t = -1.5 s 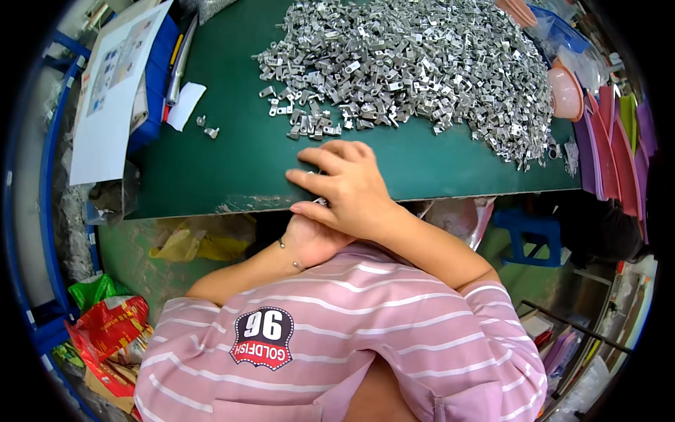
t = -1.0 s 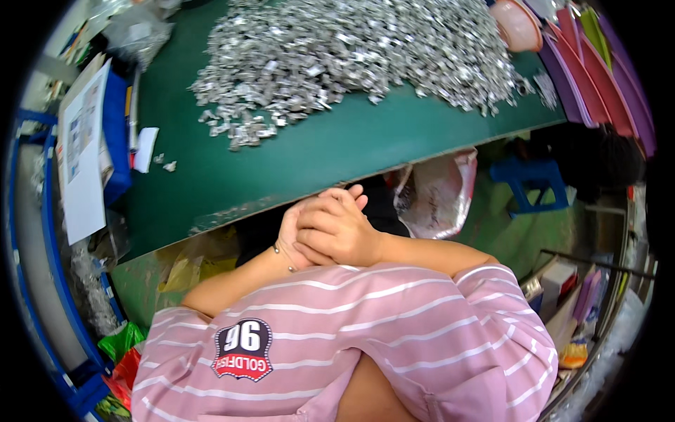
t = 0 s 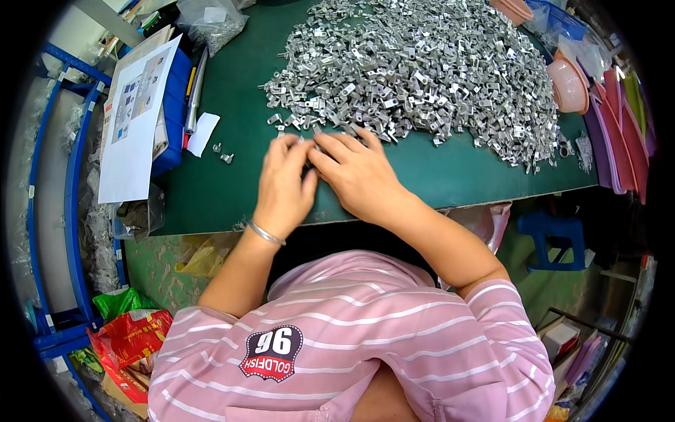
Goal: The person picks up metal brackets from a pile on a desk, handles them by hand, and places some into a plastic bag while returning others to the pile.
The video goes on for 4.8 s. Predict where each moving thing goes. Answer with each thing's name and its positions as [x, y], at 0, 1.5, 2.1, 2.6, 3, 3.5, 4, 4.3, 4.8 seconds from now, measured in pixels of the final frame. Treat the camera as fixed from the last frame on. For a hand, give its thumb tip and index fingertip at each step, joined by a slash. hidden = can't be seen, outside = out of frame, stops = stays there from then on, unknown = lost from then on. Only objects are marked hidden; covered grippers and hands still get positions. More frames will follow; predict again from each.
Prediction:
metal bracket: hidden [334, 184] [338, 184] [353, 200] [355, 203] [332, 188] [328, 192] [344, 195] [338, 196]
metal bracket: hidden [399, 160] [402, 196] [382, 203] [374, 195] [362, 194] [364, 190] [360, 204] hidden
left hand: [309, 169]/[310, 142] [329, 185]/[342, 176] [332, 195]/[337, 184] [345, 210]/[351, 196] [341, 207]/[348, 198] [325, 202]/[329, 195] [340, 202]/[335, 188] [348, 208]/[347, 202] [361, 212]/[367, 201]
right hand: [332, 172]/[316, 151] [417, 181]/[411, 172] [411, 201]/[409, 197] [391, 207]/[385, 203] [382, 200]/[376, 196] [370, 201]/[367, 196] [376, 199]/[371, 194] [370, 209]/[369, 203] [404, 179]/[394, 169]

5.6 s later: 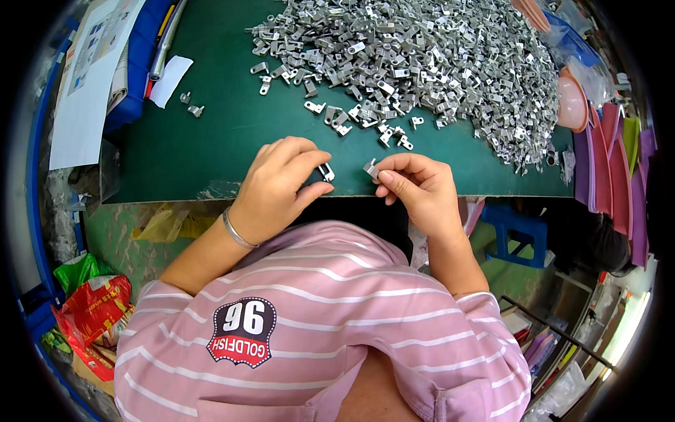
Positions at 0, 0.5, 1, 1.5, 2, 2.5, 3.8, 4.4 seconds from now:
metal bracket: [371, 168] [353, 171] stops
metal bracket: hidden hidden [341, 137] [339, 136] [330, 149] [326, 156] hidden hidden
metal bracket: hidden hidden [387, 145] [372, 139] [364, 145] [366, 157] [360, 162] [360, 162]
metal bracket: hidden hidden hidden hidden [337, 127] [337, 127] [333, 145] [329, 159]
metal bracket: hidden hidden hidden hidden hidden hidden [384, 150] [352, 165]
left hand: [324, 182]/[324, 159] [326, 168]/[327, 152] [338, 141]/[342, 132] [320, 127]/[329, 125] [314, 145]/[318, 140] [314, 160]/[318, 157] [327, 156]/[332, 138] [328, 123]/[332, 110]
right hand: [381, 172]/[375, 169] [369, 174]/[370, 167] [386, 156]/[390, 142] [382, 153]/[382, 148] [375, 152]/[374, 145] [376, 169]/[375, 160] [394, 154]/[388, 148] [402, 151]/[407, 136]

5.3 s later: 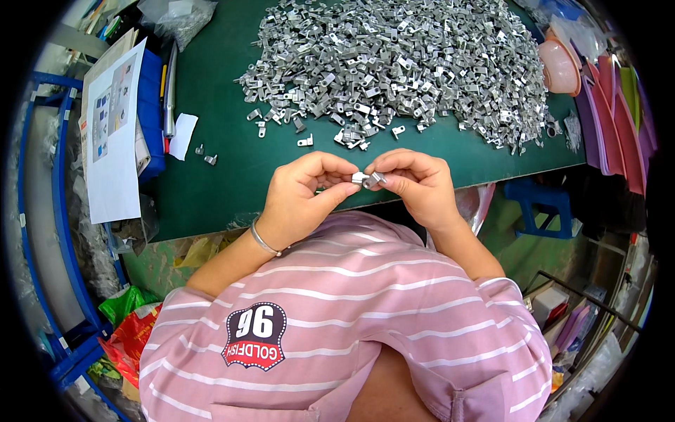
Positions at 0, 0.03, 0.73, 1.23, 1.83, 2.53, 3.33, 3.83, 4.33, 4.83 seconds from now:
metal bracket: [359, 178] [357, 178] [306, 187] [306, 187] hidden hidden hidden hidden hidden hidden
metal bracket: [305, 141] [305, 141] [305, 141] [316, 141] [329, 150] hidden hidden hidden hidden hidden
metal bracket: [398, 131] [398, 131] [398, 131] [396, 134] [378, 155] [370, 160] [367, 169] hidden hidden hidden
metal bracket: hidden hidden hidden hidden hidden hidden hidden [334, 137] [336, 137] [345, 154]
metal bracket: hidden hidden hidden hidden hidden hidden hidden hidden [358, 145] [377, 150]
left hand: [351, 188]/[351, 170] [349, 187]/[349, 170] [292, 168]/[294, 158] [315, 144]/[318, 132] [316, 148]/[325, 142] [330, 165]/[336, 150] [334, 137]/[337, 128] [327, 149]/[329, 131] [328, 139]/[334, 131] [336, 160]/[342, 143]
right hand: [381, 180]/[374, 165] [383, 180]/[377, 162] [389, 174]/[383, 164] [407, 139]/[401, 129] [385, 155]/[380, 156] [382, 163]/[379, 161] [378, 167]/[374, 171] outside [371, 152]/[368, 142] [379, 153]/[376, 137]

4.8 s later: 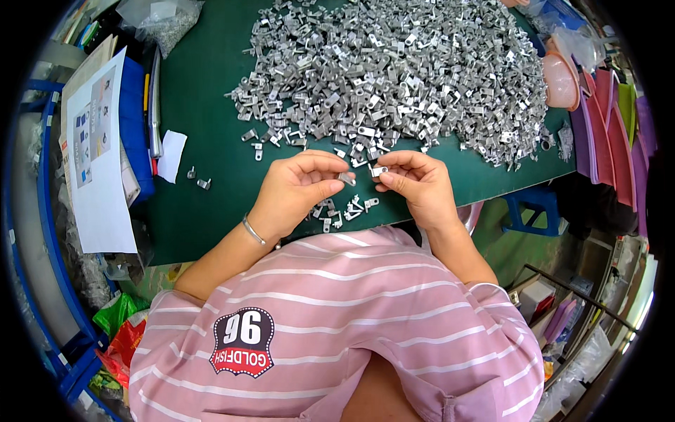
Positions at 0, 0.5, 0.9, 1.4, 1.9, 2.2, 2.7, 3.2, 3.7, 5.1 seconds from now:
metal bracket: [347, 177] [352, 183] [351, 186] [342, 200] hidden hidden hidden hidden hidden hidden
metal bracket: [379, 171] [370, 184] [371, 184] [367, 189] hidden hidden hidden hidden hidden hidden
metal bracket: hidden hidden hidden [336, 160] [352, 178] [352, 183] [340, 202] hidden hidden hidden
metal bracket: hidden hidden hidden [357, 160] [365, 176] [366, 179] hidden hidden hidden hidden
metal bracket: hidden hidden hidden hidden hidden hidden [354, 154] [365, 177] [352, 184] hidden
metal bracket: hidden hidden hidden hidden hidden hidden hidden [342, 144] [341, 160] [344, 192]
left hand: [339, 184]/[344, 167] [344, 192]/[347, 172] [346, 195]/[344, 163] [335, 176]/[339, 158] [344, 187]/[347, 161] [342, 193]/[343, 162] [330, 180]/[337, 164] [331, 161]/[340, 146] [334, 166]/[337, 152] [339, 199]/[344, 184]
right hand: [381, 176]/[378, 158] [378, 183]/[373, 170] [385, 179]/[380, 171] [369, 171]/[366, 163] [371, 184]/[366, 179] [372, 187]/[366, 181] [363, 166]/[368, 161] [376, 184]/[380, 176] [358, 158]/[359, 150] [371, 192]/[369, 189]

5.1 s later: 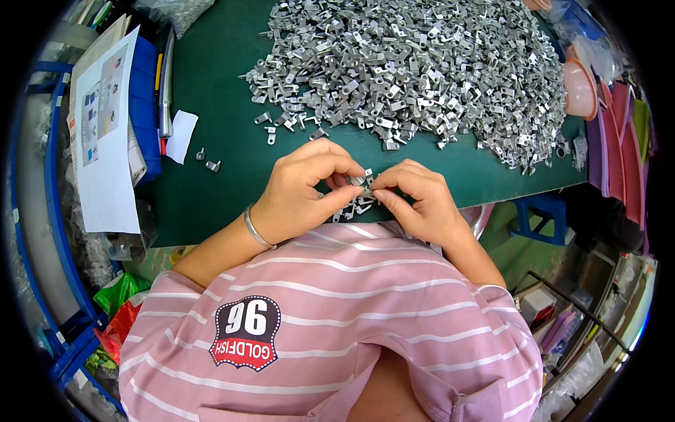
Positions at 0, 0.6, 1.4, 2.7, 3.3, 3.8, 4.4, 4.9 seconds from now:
metal bracket: [370, 190] [379, 161] [369, 178] hidden hidden hidden hidden hidden
metal bracket: hidden hidden hidden [339, 147] [356, 168] hidden hidden hidden
metal bracket: hidden hidden hidden [367, 187] [375, 172] [363, 168] [440, 31] hidden
left hand: [352, 189]/[358, 173] [352, 180]/[354, 145] [354, 187]/[357, 151] [327, 159]/[324, 150] [343, 182]/[343, 172] [352, 176]/[356, 161] [317, 159]/[319, 149] [358, 130]/[363, 118]
right hand: [385, 184]/[383, 180] [385, 173]/[388, 161] [373, 186]/[376, 175] [379, 187]/[377, 185] [385, 175]/[381, 175] [366, 180]/[361, 176] [445, 35]/[439, 26] [385, 141]/[394, 135]

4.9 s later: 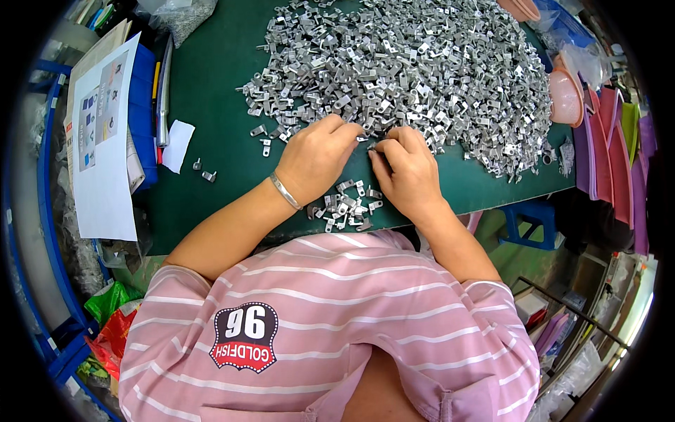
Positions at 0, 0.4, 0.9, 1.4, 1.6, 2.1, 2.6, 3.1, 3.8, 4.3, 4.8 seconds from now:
metal bracket: [362, 136] [348, 141] [345, 171] [346, 174] [345, 176] [349, 190] hidden hidden hidden hidden hidden
metal bracket: [372, 149] [385, 165] [385, 175] [374, 194] [374, 194] hidden hidden hidden hidden hidden hidden
metal bracket: hidden hidden hidden [379, 150] [369, 167] [365, 185] hidden hidden hidden hidden hidden
metal bracket: hidden hidden hidden hidden hidden [400, 163] [397, 167] [385, 174] [370, 190] hidden hidden
metal bracket: hidden [266, 147] [266, 147] [266, 147] [266, 147] [266, 147] [274, 152] [281, 157] [354, 199] hidden hidden
left hand: [350, 144]/[355, 132] [340, 147]/[343, 137] [332, 168]/[337, 161] [333, 176]/[330, 161] [336, 181]/[332, 167] [339, 198]/[335, 191] [284, 160]/[286, 153] [280, 161]/[278, 150] [342, 207]/[350, 188] outside/[300, 417] outside
right hand: [375, 154]/[383, 149] [394, 159]/[389, 152] [394, 173]/[387, 168] [382, 160]/[385, 159] [377, 174]/[373, 166] [376, 194]/[371, 190] [402, 173]/[400, 160] [393, 175]/[402, 169] [380, 197]/[391, 187] [399, 153]/[403, 139] [408, 171]/[409, 161]

